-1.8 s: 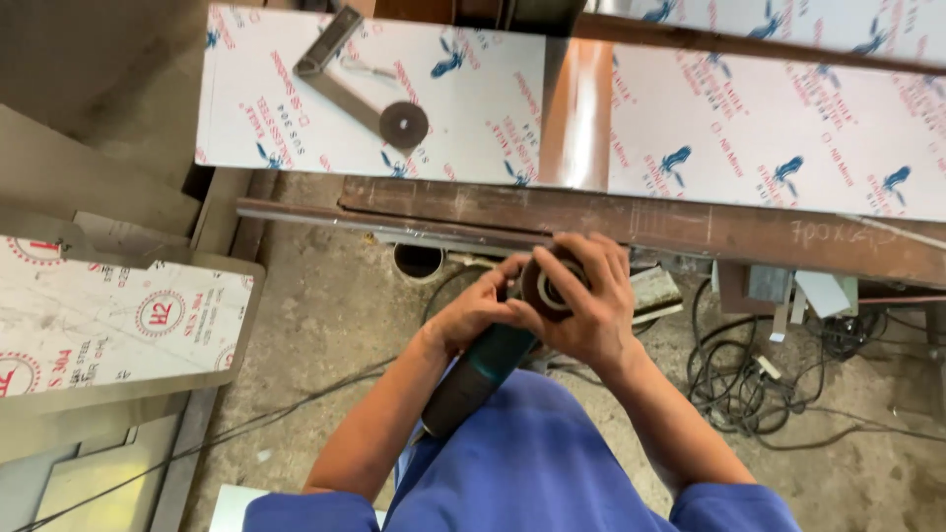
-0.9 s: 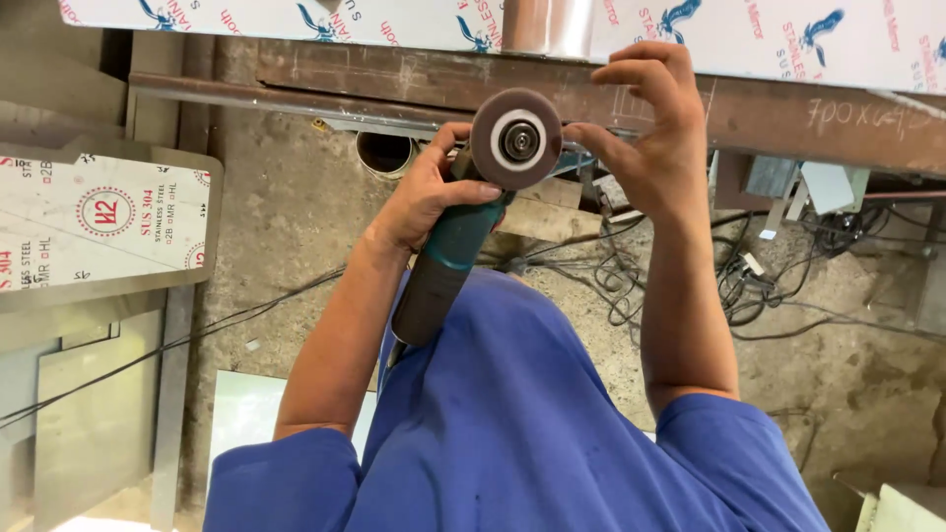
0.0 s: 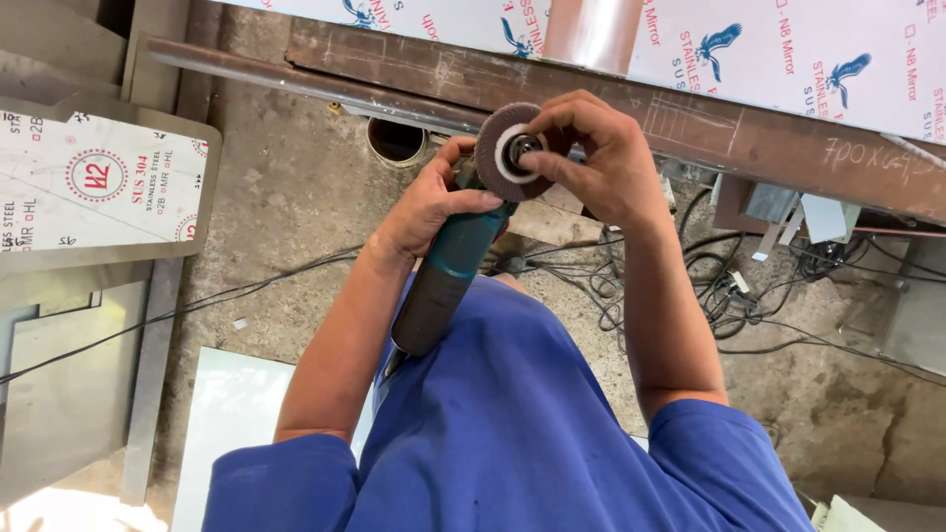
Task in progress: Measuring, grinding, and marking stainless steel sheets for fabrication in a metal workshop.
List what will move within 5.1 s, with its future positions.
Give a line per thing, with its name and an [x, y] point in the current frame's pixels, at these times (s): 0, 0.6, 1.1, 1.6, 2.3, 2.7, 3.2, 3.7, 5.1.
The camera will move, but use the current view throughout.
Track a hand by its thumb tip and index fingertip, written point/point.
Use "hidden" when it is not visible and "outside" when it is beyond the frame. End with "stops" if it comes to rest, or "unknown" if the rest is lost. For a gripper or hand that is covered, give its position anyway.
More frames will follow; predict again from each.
teal angle grinder: [451, 263] [374, 236] [302, 203] [278, 197] [281, 181] [261, 200] [285, 200] [477, 286] [895, 465]
brown polishing disc with white center: [517, 152] [449, 99] [379, 137] [340, 123] [337, 102] [310, 120] [337, 127] hidden hidden
dark thin cutting disc: outside outside outside outside outside outside outside [566, 225] outside
small metal lock nut: [523, 151] [452, 99] hidden hidden [369, 84] hidden hidden hidden hidden
left hand: [494, 197]/[491, 148] [395, 175]/[402, 136] [303, 144]/[329, 106] [271, 136]/[301, 104] [277, 127]/[306, 97] [260, 152]/[284, 123] [296, 152]/[318, 126] [527, 263]/[543, 217] outside/[932, 446]
right hand: [522, 163]/[532, 130] [449, 102]/[448, 88] [376, 142]/[371, 105] [348, 135]/[326, 103] [373, 74]/[377, 77] outside outside [585, 240]/[581, 257] outside

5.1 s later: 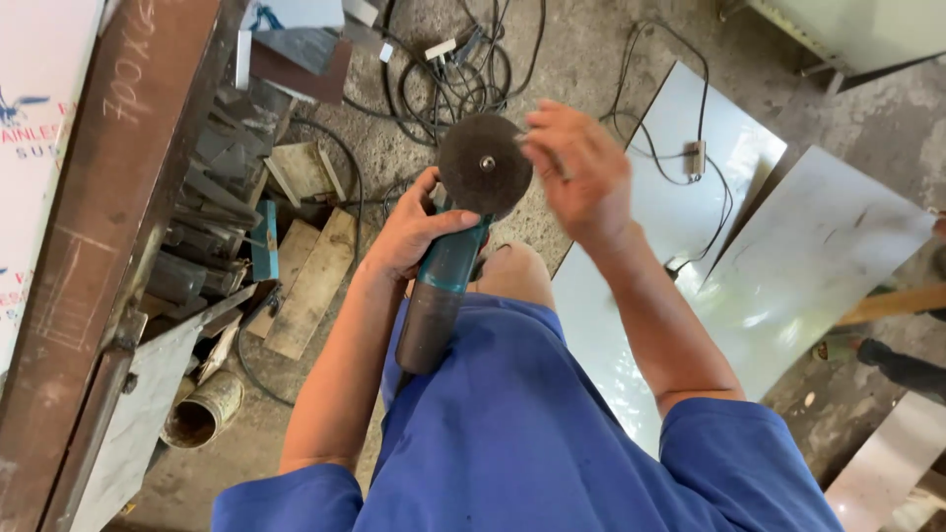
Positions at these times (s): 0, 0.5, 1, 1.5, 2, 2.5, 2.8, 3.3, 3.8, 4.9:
teal angle grinder: [446, 266] [600, 152] [672, 167] [678, 236] [678, 258] [680, 256] [688, 241] [705, 152] outside [410, 237]
brown polishing disc with white center: hidden hidden hidden hidden hidden hidden hidden [671, 79] outside hidden
dark thin cutting disc: [485, 163] [618, 25] [678, 42] [669, 125] [660, 152] [659, 157] [665, 144] [680, 49] outside [333, 262]
small metal lock nut: hidden [634, 10] [696, 33] [661, 122] [650, 149] [676, 156] [685, 138] [672, 54] outside [324, 240]
left hand: [473, 216]/[462, 173] [621, 89]/[584, 59] [687, 102]/[638, 65] [682, 180]/[632, 144] [680, 201]/[625, 166] [684, 203]/[636, 163] [691, 190]/[643, 154] [706, 96]/[671, 71] outside [512, 333]/[487, 340]
right hand: [531, 146]/[536, 134] [627, 41]/outside [690, 60]/outside [676, 146]/[682, 76] [765, 83]/[725, 45] [674, 164]/[663, 106] [677, 157]/[682, 105] [668, 56]/[649, 68] outside [430, 253]/[384, 253]

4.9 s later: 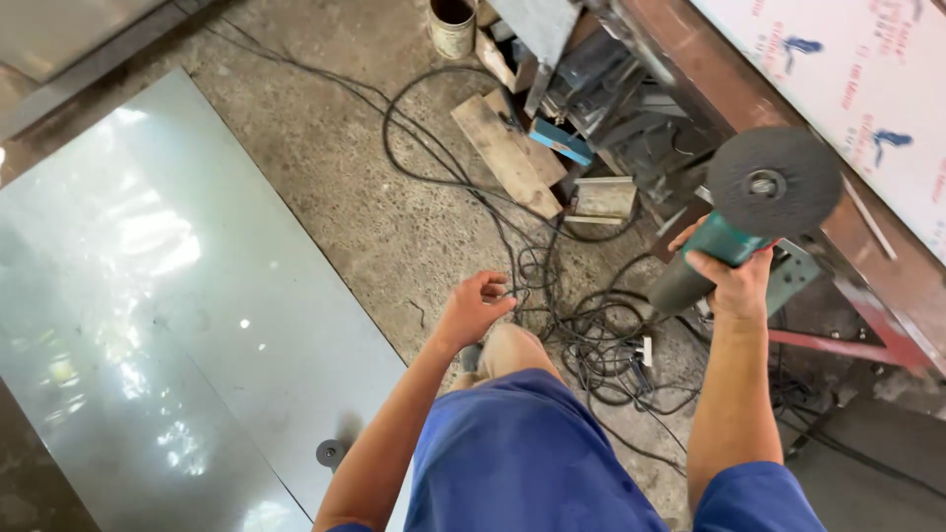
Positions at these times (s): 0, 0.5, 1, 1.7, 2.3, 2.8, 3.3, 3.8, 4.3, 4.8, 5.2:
teal angle grinder: [715, 248] outside outside [436, 58] [458, 186] [449, 182] [442, 190] [452, 189] [481, 168] [326, 94] outside
dark thin cutting disc: [772, 182] outside outside [471, 27] [467, 150] [435, 139] [432, 148] [447, 150] [490, 127] [334, 27] outside
small metal lock nut: [764, 185] outside outside [469, 27] [465, 149] [433, 138] [430, 147] [445, 149] [488, 126] [331, 24] outside
long steel strip: hidden hidden hidden hidden hidden [618, 172] [630, 168] [602, 162] [569, 143] [441, 78] outside
left hand: [520, 301]/[511, 277] [444, 134]/[444, 121] outside [431, 80]/[439, 63] [462, 203]/[457, 198] [458, 199]/[456, 197] [451, 206]/[448, 207] [458, 208]/[453, 206] [479, 187]/[478, 191] [323, 124]/[330, 132] outside
right hand: [689, 258]/[708, 223] outside outside [469, 91]/[474, 91] [599, 189]/[593, 197] [616, 174]/[618, 177] [618, 181]/[618, 187] [571, 183]/[576, 189] [509, 212]/[505, 212] [390, 191]/[389, 193] [335, 34]/[334, 39]

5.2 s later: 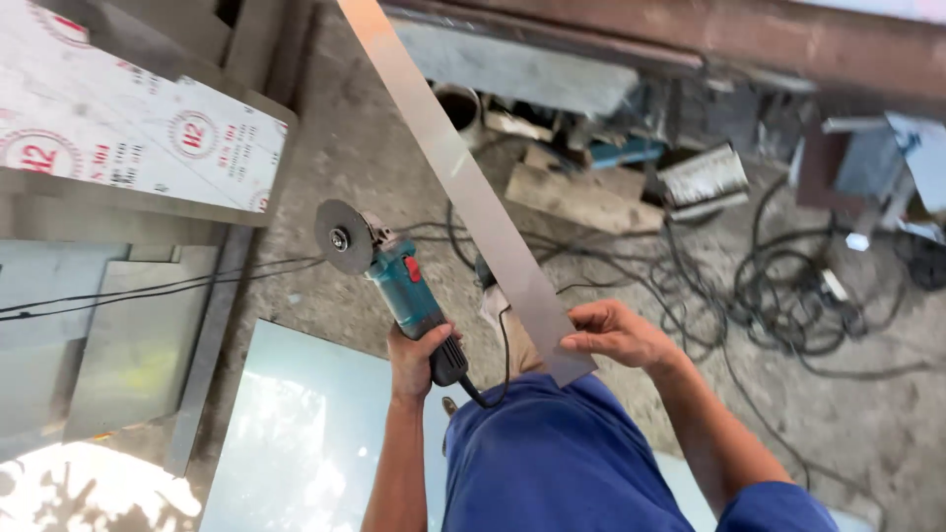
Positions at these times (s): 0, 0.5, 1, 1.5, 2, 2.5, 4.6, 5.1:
teal angle grinder: [408, 296] [292, 176] [229, 30] outside [452, 13] [484, 1] [443, 98] [443, 98]
dark thin cutting disc: [343, 236] [116, 37] outside outside outside outside outside outside
small metal lock nut: [338, 238] [110, 35] outside outside outside outside outside outside
long steel strip: [461, 177] outside outside outside outside outside outside outside
left hand: [444, 320]/[440, 312] [262, 150]/[258, 142] outside outside outside outside unknown
right hand: [568, 338]/[554, 332] [355, 53]/[353, 55] outside outside outside outside outside outside

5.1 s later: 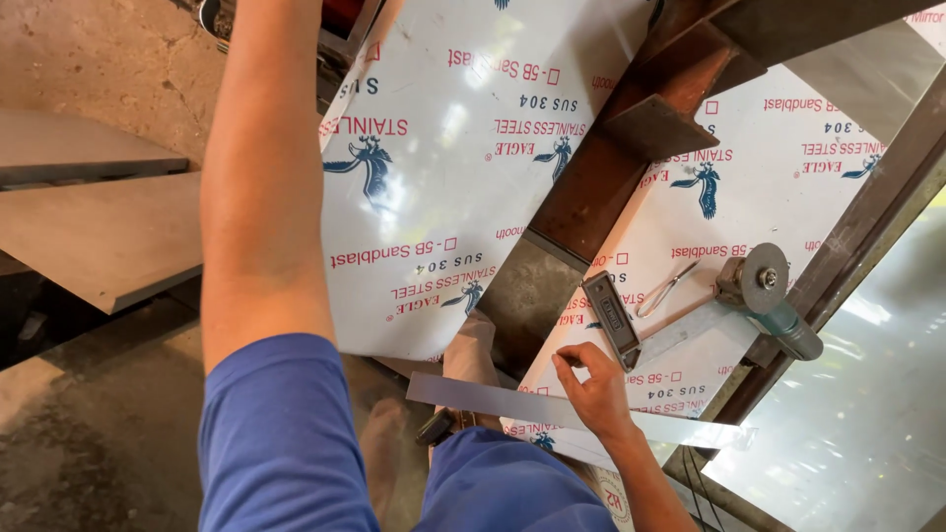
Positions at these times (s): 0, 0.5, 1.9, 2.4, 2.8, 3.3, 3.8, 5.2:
long steel strip: [573, 414] [573, 414] [561, 399] [565, 400] [552, 400] stops
right hand: [559, 359]/[563, 354] [693, 351]/[694, 329] [724, 367]/[755, 352] [705, 450]/[727, 438] [696, 470]/[705, 457] [687, 466]/[696, 453] [686, 464]/[694, 452] [681, 461]/[688, 451]

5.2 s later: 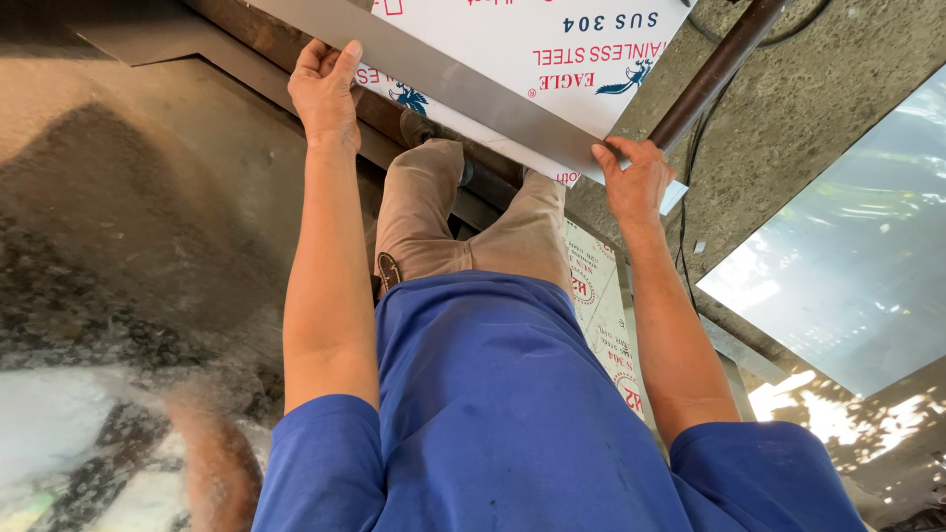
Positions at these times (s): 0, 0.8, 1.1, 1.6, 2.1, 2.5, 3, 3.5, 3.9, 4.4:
long steel strip: [440, 81] [414, 67] [414, 67] [400, 52] [422, 67] [436, 73] [444, 76] [450, 104] [444, 123] [431, 124]
thin metal scriber with loop handle: hidden hidden hidden outside [483, 62] [658, 157] [632, 134] [633, 158] [618, 172] [606, 174]
left hand: [355, 47]/[339, 41] [513, 126]/[418, 55] [514, 127]/[415, 62] [514, 126]/[417, 58] [517, 124]/[421, 55] [518, 117]/[416, 50] [521, 123]/[423, 49] [438, 113]/[381, 101] [404, 105]/[404, 117] [408, 107]/[402, 104]

